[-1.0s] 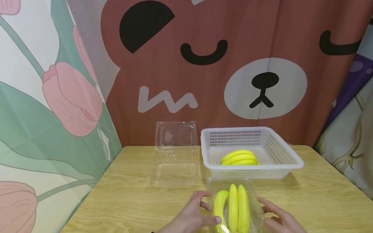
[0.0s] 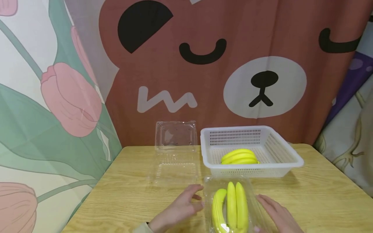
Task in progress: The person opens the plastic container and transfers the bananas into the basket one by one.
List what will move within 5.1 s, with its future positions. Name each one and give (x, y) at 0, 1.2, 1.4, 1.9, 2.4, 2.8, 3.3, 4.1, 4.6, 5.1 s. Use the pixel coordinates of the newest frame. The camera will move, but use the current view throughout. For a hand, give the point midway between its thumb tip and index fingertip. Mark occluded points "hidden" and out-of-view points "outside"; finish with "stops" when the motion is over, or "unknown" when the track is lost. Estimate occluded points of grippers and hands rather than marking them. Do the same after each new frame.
left hand: (207, 197) (212, 200) stops
right hand: (254, 207) (236, 219) (234, 220) (233, 220) (234, 220) (234, 222) (233, 218) (232, 217) (231, 218) (234, 215)

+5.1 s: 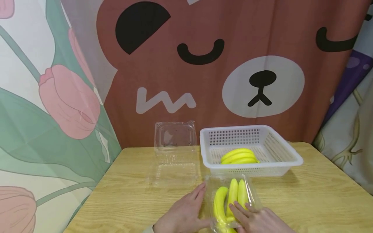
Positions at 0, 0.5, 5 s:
clear plastic clamshell container: (234, 205) (235, 205) (248, 207)
right hand: (235, 215) (238, 215) (285, 228)

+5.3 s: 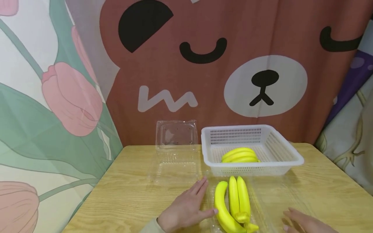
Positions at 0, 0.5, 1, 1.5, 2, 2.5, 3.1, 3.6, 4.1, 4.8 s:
yellow banana bunch: (240, 198) (240, 198) (238, 198) (234, 198) (233, 196) (239, 195) (240, 192) (240, 182) (240, 175) (241, 159)
right hand: (283, 220) (255, 193) (235, 190) (232, 195) (233, 189) (236, 185) (235, 184) (236, 176) (237, 170) (239, 153)

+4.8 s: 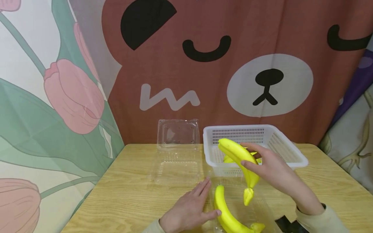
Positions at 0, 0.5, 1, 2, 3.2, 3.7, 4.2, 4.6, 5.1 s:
yellow banana bunch: (244, 160) (247, 146) (251, 142) (237, 138) (234, 154) (233, 157) (233, 159) stops
right hand: (241, 154) (246, 142) (251, 138) (244, 141) (237, 152) (237, 153) (238, 152) (239, 152) (230, 176)

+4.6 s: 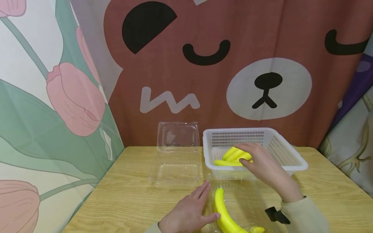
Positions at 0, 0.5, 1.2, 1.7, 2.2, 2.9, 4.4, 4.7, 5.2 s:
yellow banana bunch: (225, 219) (225, 219) (225, 219) (223, 216) (222, 214) (221, 213) (222, 213) (222, 207) (227, 202)
right hand: (238, 154) (229, 179) (225, 217) (222, 215) (220, 213) (220, 211) (220, 213) (220, 208) (226, 200)

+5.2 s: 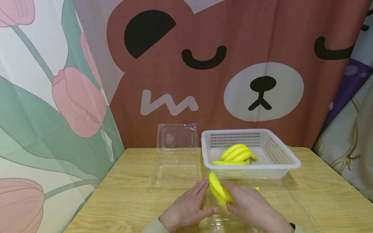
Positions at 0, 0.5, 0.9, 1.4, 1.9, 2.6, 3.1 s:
yellow banana bunch: (224, 197) (226, 193) (226, 187) (229, 173) (237, 154) (242, 152) (241, 155)
right hand: (224, 196) (228, 192) (230, 187) (235, 173) (243, 156) (248, 151) (248, 153)

